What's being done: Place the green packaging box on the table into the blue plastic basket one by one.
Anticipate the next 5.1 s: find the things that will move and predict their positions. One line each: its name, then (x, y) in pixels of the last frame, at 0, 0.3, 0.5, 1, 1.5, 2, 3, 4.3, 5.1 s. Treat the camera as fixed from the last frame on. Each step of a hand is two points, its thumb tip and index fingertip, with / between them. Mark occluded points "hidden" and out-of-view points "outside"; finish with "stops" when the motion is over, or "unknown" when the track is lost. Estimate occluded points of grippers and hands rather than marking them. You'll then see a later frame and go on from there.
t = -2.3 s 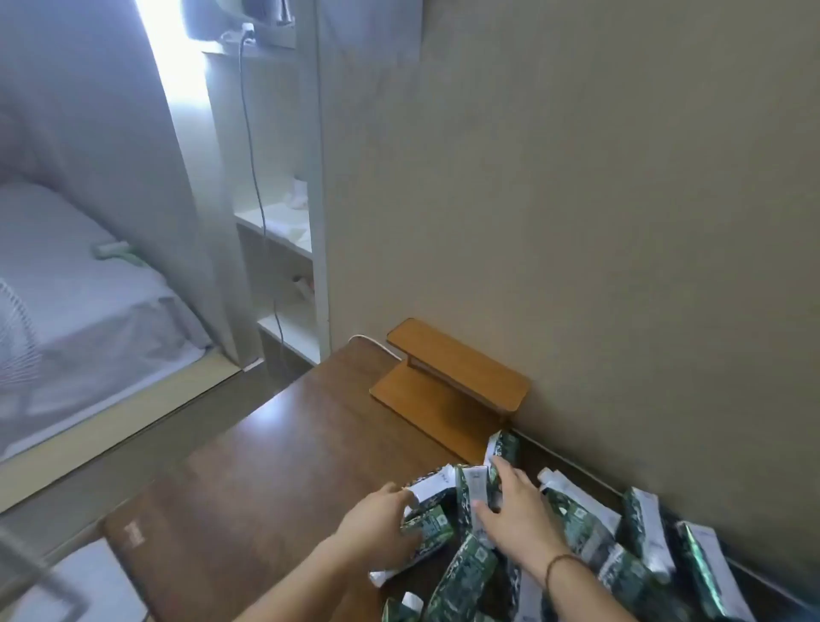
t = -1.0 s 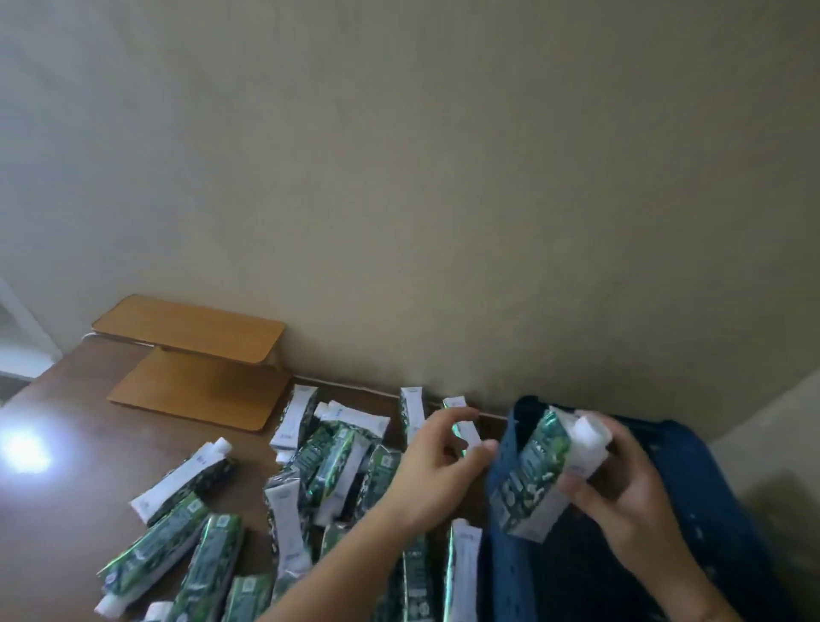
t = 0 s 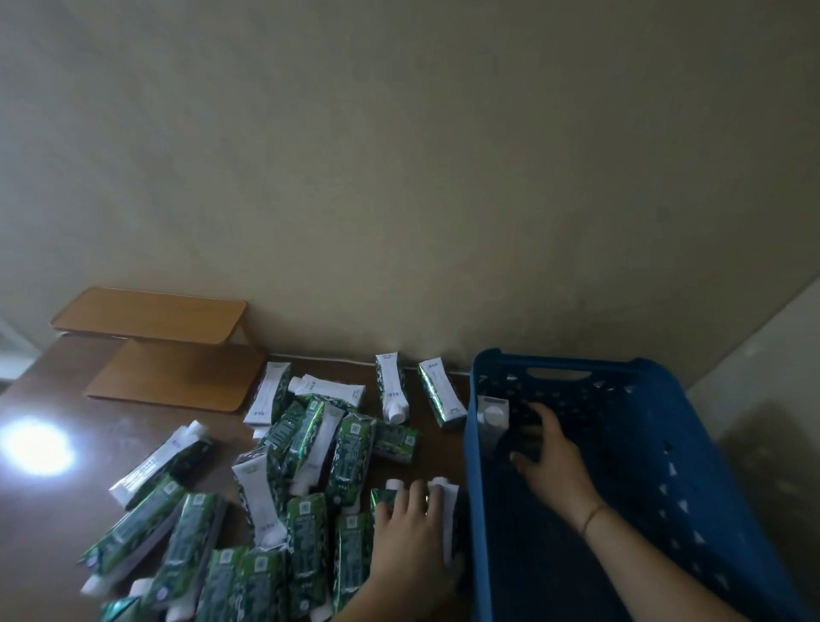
green and white carton: (443, 516) (449, 511) (442, 494) (544, 485) (499, 456) (500, 457) hidden (501, 449) (501, 449)
green and white carton: (383, 507) (383, 507) (383, 507) (383, 507) (383, 507) (373, 514) (485, 494) (505, 486) hidden
green and white carton: (352, 558) (352, 558) (352, 558) (352, 558) (352, 558) (352, 558) (352, 558) (352, 558) (366, 576)
left hand: (467, 554)/(440, 491) (469, 542)/(434, 462) (449, 524)/(430, 466) (472, 494)/(461, 433) (491, 519)/(486, 456) (446, 542)/(420, 497) (484, 525)/(467, 434) (503, 549)/(480, 478) outside/(389, 545)
right hand: (511, 457)/(526, 403) (512, 477)/(517, 433) (514, 474)/(517, 439) (545, 463)/(573, 428) (486, 483)/(505, 462) (511, 505)/(507, 496) (463, 528)/(488, 413) (493, 490)/(488, 477) (478, 528)/(446, 508)

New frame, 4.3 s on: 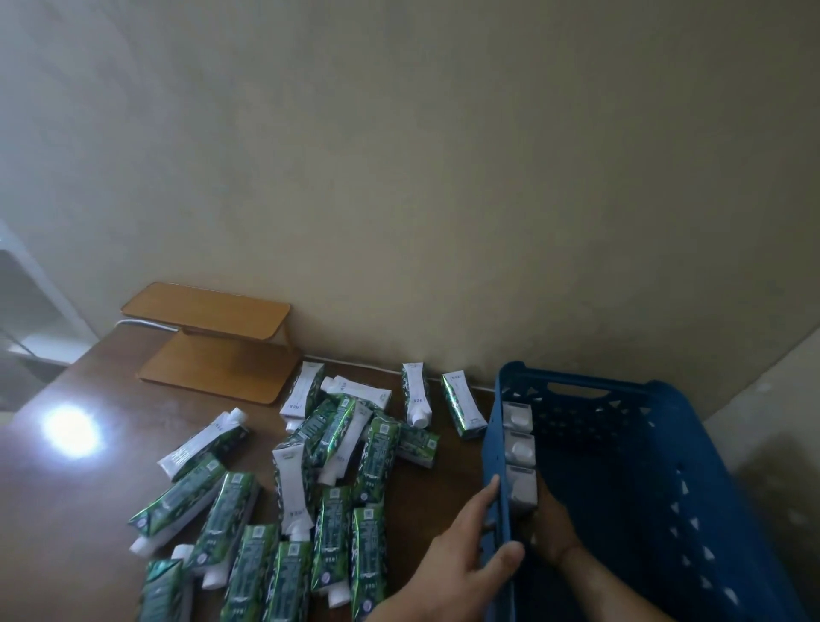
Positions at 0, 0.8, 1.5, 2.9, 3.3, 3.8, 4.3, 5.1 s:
green and white carton: (368, 558) (390, 559) (481, 517) (526, 530) stops
green and white carton: (332, 539) (332, 539) (332, 539) (332, 539) (332, 539) (332, 554) (451, 531) (524, 579)
left hand: (523, 534)/(502, 475) (383, 609)/(410, 536) (406, 476)/(430, 474) (404, 587)/(385, 541) (315, 565)/(326, 519) (296, 582)/(333, 511) (446, 557)/(446, 474) (494, 566)/(507, 532)
right hand: (510, 495)/(506, 482) (500, 515)/(472, 494) (454, 539)/(480, 477) (563, 508)/(547, 485) (341, 544)/(353, 512) (328, 520)/(319, 555) (421, 539)/(433, 501) (509, 600)/(494, 580)

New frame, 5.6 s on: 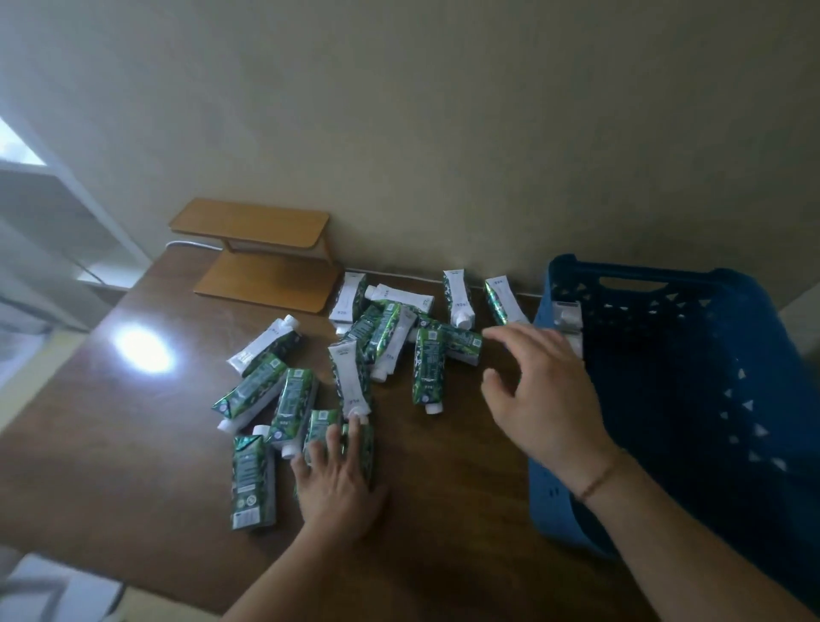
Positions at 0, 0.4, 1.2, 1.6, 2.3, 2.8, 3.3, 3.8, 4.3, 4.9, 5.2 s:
green and white carton: (361, 455) (381, 453) (579, 293) (677, 273) (603, 319) stops
green and white carton: (429, 368) (429, 368) (429, 368) (429, 368) (429, 368) (429, 368) (429, 368) (419, 329) (505, 316) (648, 332) (601, 349)
left hand: (385, 475)/(350, 410) (388, 486)/(380, 413) (564, 359)/(588, 308) (606, 326)/(647, 246) (551, 308)/(562, 265) (473, 406)/(476, 383) (378, 472)/(385, 419) (374, 354)/(409, 388) (521, 350)/(506, 295) (587, 376)/(564, 325) (582, 375)/(553, 326)
right hand: (485, 366)/(482, 327) (440, 467)/(389, 408) (549, 347)/(574, 270) (669, 300)/(689, 207) (585, 345)/(605, 308) (593, 337)/(616, 322) (434, 323)/(431, 296) (411, 325)/(437, 300) (489, 317)/(511, 261) (624, 316)/(662, 318) (591, 329)/(594, 351)

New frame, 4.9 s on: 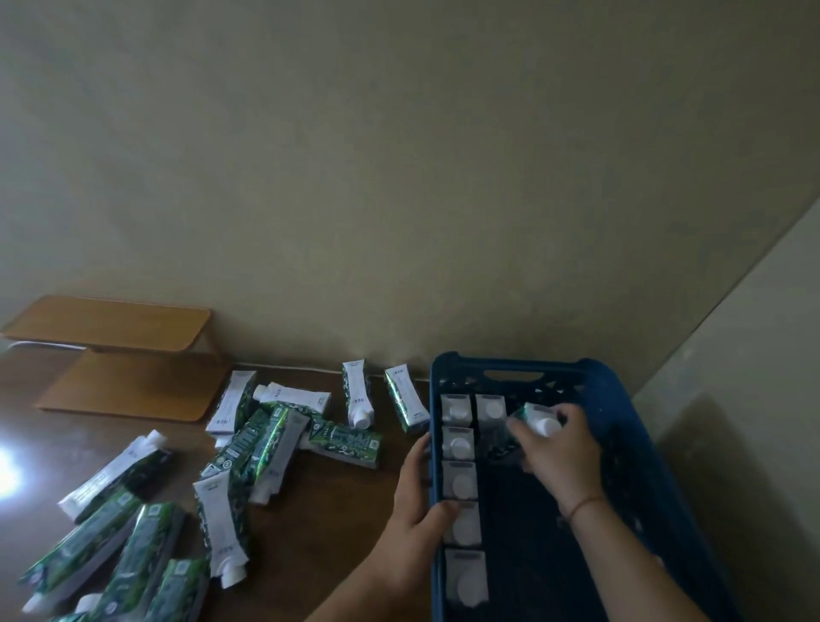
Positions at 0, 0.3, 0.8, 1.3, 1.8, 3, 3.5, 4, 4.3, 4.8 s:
green and white carton: (528, 430) (492, 446) stops
green and white carton: (222, 525) (222, 525) (222, 525) (208, 519) (225, 466) (500, 486) stops
green and white carton: (178, 591) (178, 591) (178, 591) (178, 591) (178, 591) (178, 591) (178, 591) outside (174, 602) (428, 404)
left hand: (465, 496)/(444, 434) (460, 494)/(436, 433) (280, 580)/(289, 564) (250, 592)/(260, 581) (207, 467)/(238, 449) (435, 509)/(442, 479) (335, 615)/(341, 585) outside outside (387, 511)/(387, 470)
right hand: (504, 415)/(540, 412) (479, 427)/(490, 444) (264, 450)/(281, 413) (189, 482)/(216, 460) (232, 448)/(266, 449) (491, 504)/(502, 471) (462, 435)/(458, 406) outside (179, 608)/(156, 579) (417, 434)/(461, 374)

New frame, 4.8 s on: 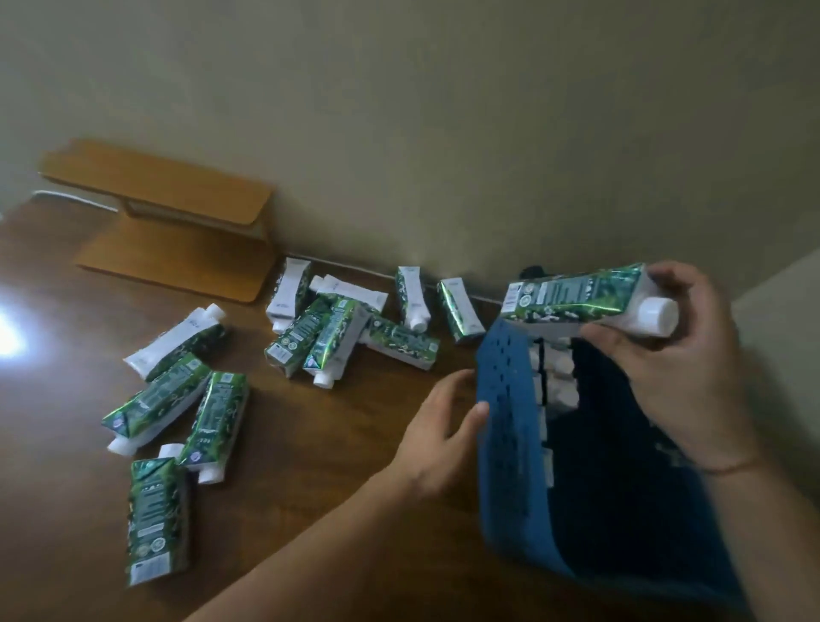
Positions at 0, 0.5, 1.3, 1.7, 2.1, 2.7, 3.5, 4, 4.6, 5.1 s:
green and white carton: (583, 301) (584, 419) (574, 424) stops
green and white carton: (337, 340) (337, 340) (337, 340) (337, 340) (344, 322) (668, 417) (575, 467) stops
green and white carton: (401, 342) (401, 342) (401, 342) (401, 342) (401, 342) (401, 342) (401, 342) (401, 342) (397, 344) (588, 283)
left hand: (489, 401)/(474, 368) (557, 406)/(534, 359) (375, 433)/(372, 413) (322, 427)/(323, 413) (366, 412)/(364, 400) (532, 375)/(513, 350) (528, 382)/(524, 358) (438, 417)/(435, 402) (350, 421)/(353, 410) (473, 340)/(458, 319)
right hand: (586, 326)/(638, 272) (568, 446)/(587, 405) (424, 346)/(416, 316) (333, 360)/(305, 334) (340, 355)/(330, 292) (677, 413)/(702, 367) (554, 501)/(580, 447) (548, 366)/(545, 358) (393, 353)/(368, 321) (585, 302)/(611, 249)

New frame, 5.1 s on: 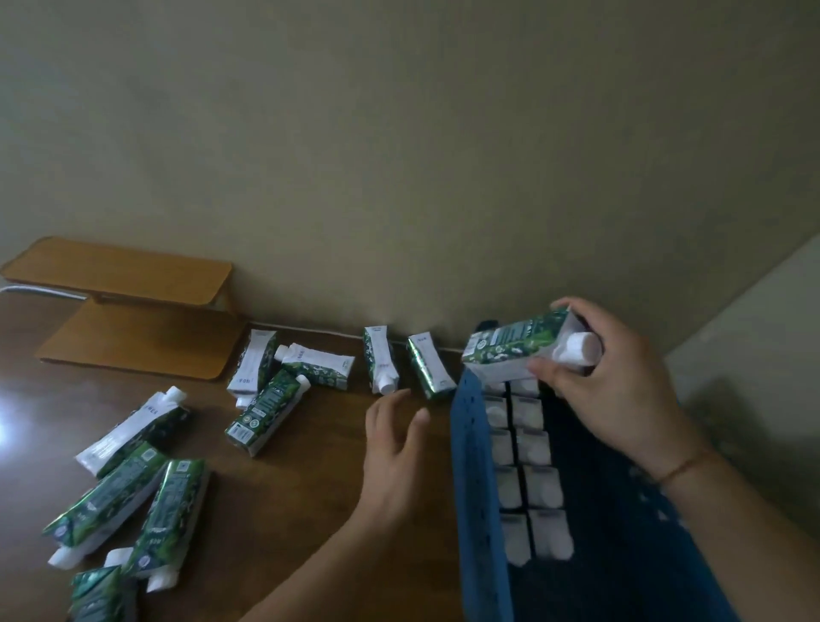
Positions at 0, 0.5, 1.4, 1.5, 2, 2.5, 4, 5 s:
green and white carton: (525, 344) (562, 379) (556, 387) (556, 387) (556, 387) (556, 387) (556, 387) hidden
green and white carton: (266, 410) (266, 410) (266, 410) (266, 410) (263, 421) (332, 387) (559, 416) hidden
left hand: (424, 408)/(413, 384) (508, 439)/(497, 382) (368, 479)/(375, 463) (329, 490)/(338, 473) (238, 483)/(257, 458) (321, 496)/(334, 484) (457, 472)/(464, 465) (246, 598)/(264, 588)
right hand: (523, 364)/(543, 309) (571, 403)/(556, 361) (357, 383)/(337, 357) (313, 401)/(285, 372) (273, 411)/(251, 389) (337, 404)/(338, 361) (544, 428)/(555, 376) (188, 532)/(166, 531)

